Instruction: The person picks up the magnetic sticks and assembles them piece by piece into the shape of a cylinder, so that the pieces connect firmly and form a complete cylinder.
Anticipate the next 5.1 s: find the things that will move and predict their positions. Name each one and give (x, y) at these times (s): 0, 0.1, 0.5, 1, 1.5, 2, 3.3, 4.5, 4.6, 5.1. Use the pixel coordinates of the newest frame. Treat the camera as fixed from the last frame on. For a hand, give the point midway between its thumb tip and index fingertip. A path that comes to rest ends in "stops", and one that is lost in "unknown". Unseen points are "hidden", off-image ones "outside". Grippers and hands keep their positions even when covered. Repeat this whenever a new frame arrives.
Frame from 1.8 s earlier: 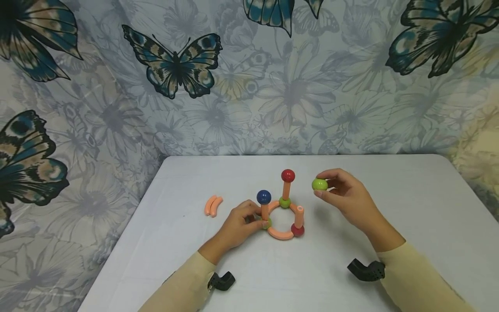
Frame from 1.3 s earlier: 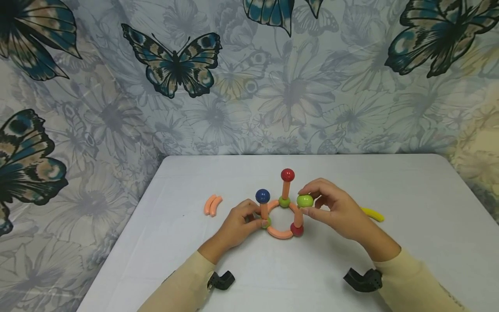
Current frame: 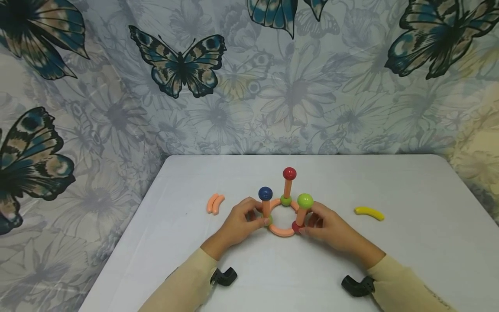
curved peach magnetic stick: (211, 203) (211, 203) (211, 203) (211, 203) (212, 201) (209, 198) (260, 173) (272, 177) stops
left hand: (275, 217) (272, 211) (232, 181) (208, 176) (219, 197) (219, 194) (268, 172) (281, 176) stops
right hand: (308, 226) (308, 227) (305, 229) (305, 230) (307, 230) (306, 229) (315, 211) (297, 188) stops

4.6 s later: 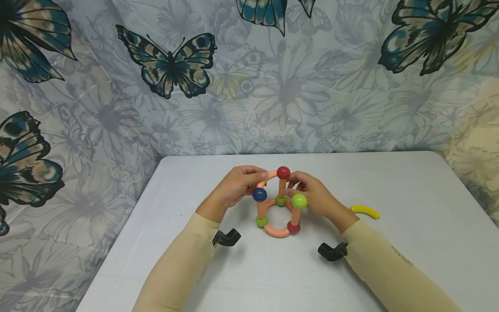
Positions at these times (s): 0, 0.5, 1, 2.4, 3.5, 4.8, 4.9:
curved peach magnetic stick: hidden hidden hidden (214, 206) (243, 214) (269, 210) (268, 210)
left hand: (275, 176) (272, 176) (272, 175) (221, 196) (252, 214) (278, 210) (278, 211)
right hand: (292, 188) (289, 188) (289, 188) (300, 229) stops

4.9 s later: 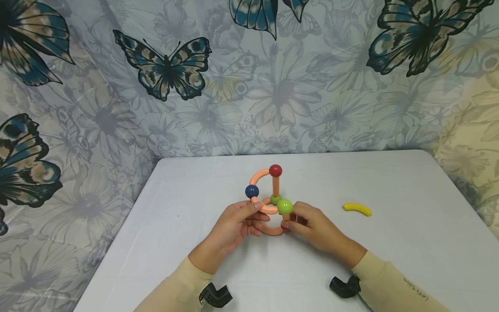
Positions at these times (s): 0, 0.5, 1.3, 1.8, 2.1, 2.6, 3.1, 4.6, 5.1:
curved yellow magnetic stick: (358, 207) (358, 207) (358, 207) (358, 207) (358, 207) (358, 207) (356, 207) (311, 193) (295, 189)
left hand: (272, 208) (272, 208) (256, 205) (265, 215) (265, 215) (265, 214) (263, 214) (267, 171) (270, 170)
right hand: (291, 224) (291, 224) (292, 224) (292, 224) (292, 225) (309, 210) (359, 198) (316, 191) (299, 186)

